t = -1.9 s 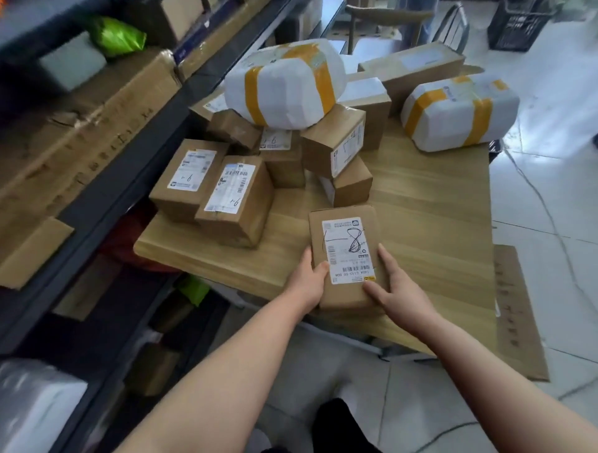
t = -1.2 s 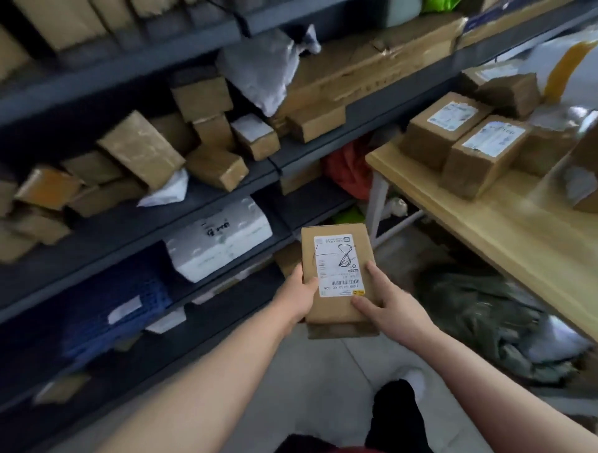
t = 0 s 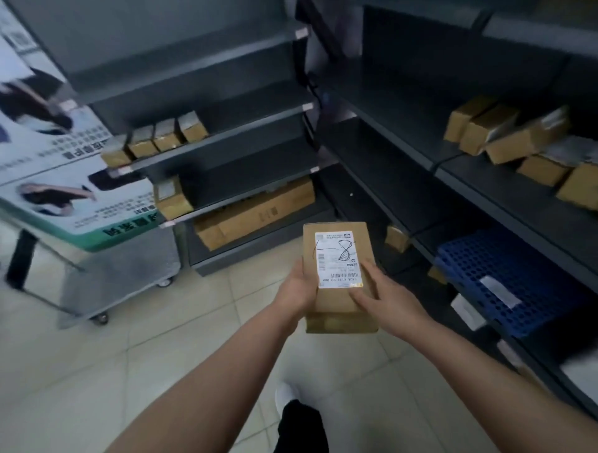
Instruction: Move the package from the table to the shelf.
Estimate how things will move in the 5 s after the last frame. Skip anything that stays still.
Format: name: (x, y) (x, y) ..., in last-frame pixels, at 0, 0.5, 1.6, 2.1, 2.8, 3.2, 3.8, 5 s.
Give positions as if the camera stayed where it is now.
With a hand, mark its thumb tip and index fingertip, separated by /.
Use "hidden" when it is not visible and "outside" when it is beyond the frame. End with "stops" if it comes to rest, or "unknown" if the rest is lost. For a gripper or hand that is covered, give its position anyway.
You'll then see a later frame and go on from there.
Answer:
cardboard box with large handwritten 1-8: (340, 276) (214, 219) (203, 180) (198, 182) (197, 180) (197, 180) hidden hidden
left hand: (319, 259)/(318, 255) (200, 219)/(202, 213) (202, 191)/(201, 185) (194, 193)/(190, 179) (197, 196)/(201, 189) (206, 196)/(214, 193) (329, 275)/(351, 277) unknown
right hand: (351, 285)/(359, 249) (221, 220)/(225, 199) (206, 187)/(210, 178) (209, 190)/(203, 175) (218, 192)/(220, 184) (229, 202)/(239, 191) (335, 327)/(367, 317) unknown

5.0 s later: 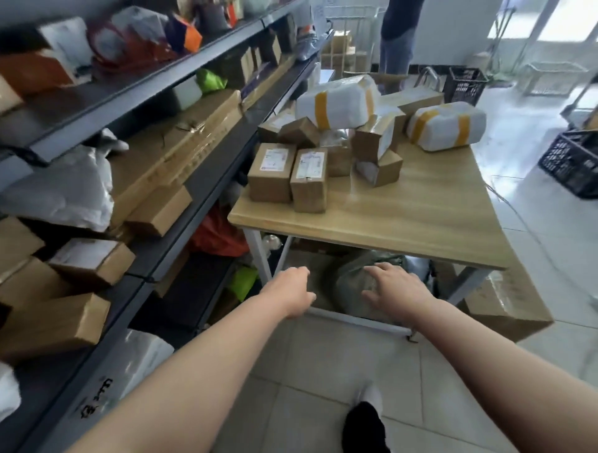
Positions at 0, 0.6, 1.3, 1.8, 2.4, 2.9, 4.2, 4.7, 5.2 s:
white foam package with orange tape: (338, 103) (338, 103) (338, 103) (338, 103) (338, 103) (338, 103) (338, 103) (339, 106) (336, 116)
narrow cardboard box marked 1-6: (309, 178) (309, 178) (310, 173) (332, 174) stops
small cardboard box with large handwritten 1-7: (373, 137) (373, 137) (373, 137) (373, 137) (373, 137) (374, 135) (386, 127) stops
left hand: (314, 290)/(308, 267) (310, 196)/(302, 184) (295, 178)/(292, 171) (320, 178)/(316, 175) (350, 172)/(325, 153) (382, 139)/(358, 136) (371, 133)/(348, 126) (316, 102)/(305, 93) (312, 95)/(298, 101)
right hand: (361, 290)/(362, 264) (346, 194)/(345, 182) (307, 175)/(317, 162) (331, 177)/(339, 165) (375, 141)/(384, 129) (396, 147)/(399, 136) (390, 122)/(397, 105) (356, 99)/(373, 81) (355, 83)/(373, 76)

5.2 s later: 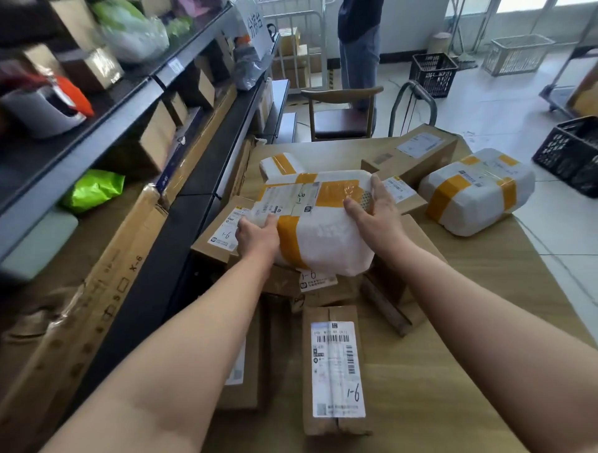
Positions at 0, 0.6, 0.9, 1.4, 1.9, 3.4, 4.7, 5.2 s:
white foam package with orange tape: (315, 220) (436, 219) outside (577, 414) (545, 402) hidden hidden hidden
left hand: (269, 211)/(248, 216) (396, 207)/(354, 199) (591, 274)/(510, 245) (588, 411)/(528, 357) (561, 420)/(493, 382) unknown
right hand: (346, 196)/(374, 171) (548, 217)/(573, 178) outside outside outside unknown

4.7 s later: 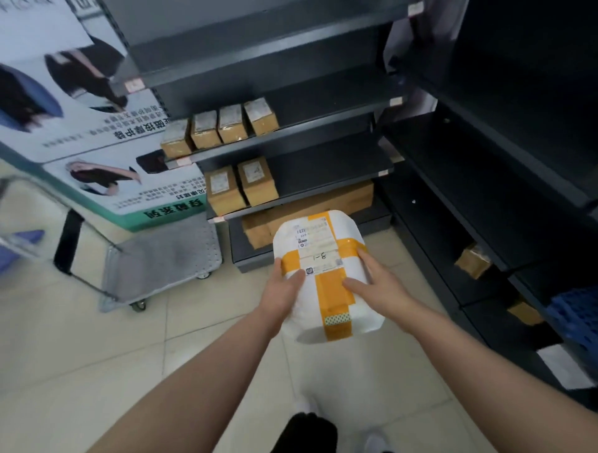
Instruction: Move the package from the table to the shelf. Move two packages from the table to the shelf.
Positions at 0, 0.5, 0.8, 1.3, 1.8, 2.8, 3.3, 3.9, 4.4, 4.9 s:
white foam package with orange tape: (326, 275) (299, 209) (303, 193) (300, 164) (297, 165) (295, 166) (295, 166) hidden hidden hidden
left hand: (302, 270)/(285, 257) (285, 203)/(274, 203) (293, 187)/(281, 189) (293, 168)/(282, 163) (293, 186)/(288, 163) (313, 183)/(322, 175) (391, 244)/(410, 246) outside unknown
right hand: (343, 276)/(359, 243) (308, 206)/(318, 188) (313, 194)/(323, 183) (308, 170)/(315, 159) (307, 177)/(303, 160) (337, 188)/(340, 181) (421, 282)/(439, 276) outside unknown

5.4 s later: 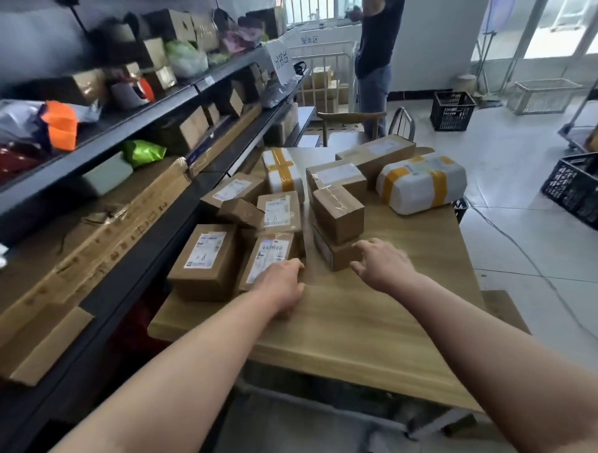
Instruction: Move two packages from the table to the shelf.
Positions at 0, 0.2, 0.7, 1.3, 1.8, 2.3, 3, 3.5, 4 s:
small cardboard box with large handwritten 1-7: (337, 212) (337, 212) (339, 202) (416, 267) (411, 277) (398, 266) (394, 261) (405, 261) (405, 263)
small cardboard box with small handwritten 1-7: (335, 249) (335, 249) (335, 249) (335, 249) (335, 249) (335, 237) (343, 255) (355, 268) (354, 271)
left hand: (305, 281)/(303, 264) (312, 247)/(308, 234) (317, 227)/(312, 217) (394, 272)/(397, 266) (381, 272)/(381, 265) (349, 248)/(360, 225) (363, 264)/(339, 238) (343, 274)/(362, 239) (348, 275)/(337, 226)
right hand: (351, 261)/(354, 242) (348, 228)/(358, 198) (336, 215)/(354, 187) (419, 302)/(413, 247) (431, 280)/(432, 260) (410, 273)/(387, 251) (396, 275)/(400, 245) (393, 270)/(417, 244) (393, 276)/(415, 248)

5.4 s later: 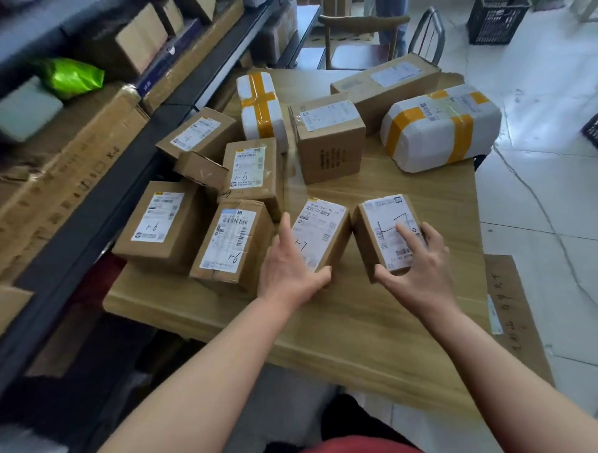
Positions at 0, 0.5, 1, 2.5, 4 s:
small cardboard box with large handwritten 1-7: (389, 235) (176, 303) outside hidden hidden
small cardboard box with small handwritten 1-7: (316, 238) (85, 381) outside hidden hidden
left hand: (330, 267)/(285, 211) (113, 415)/(17, 389) outside unknown
right hand: (377, 269)/(397, 227) (179, 364)/(181, 290) outside unknown

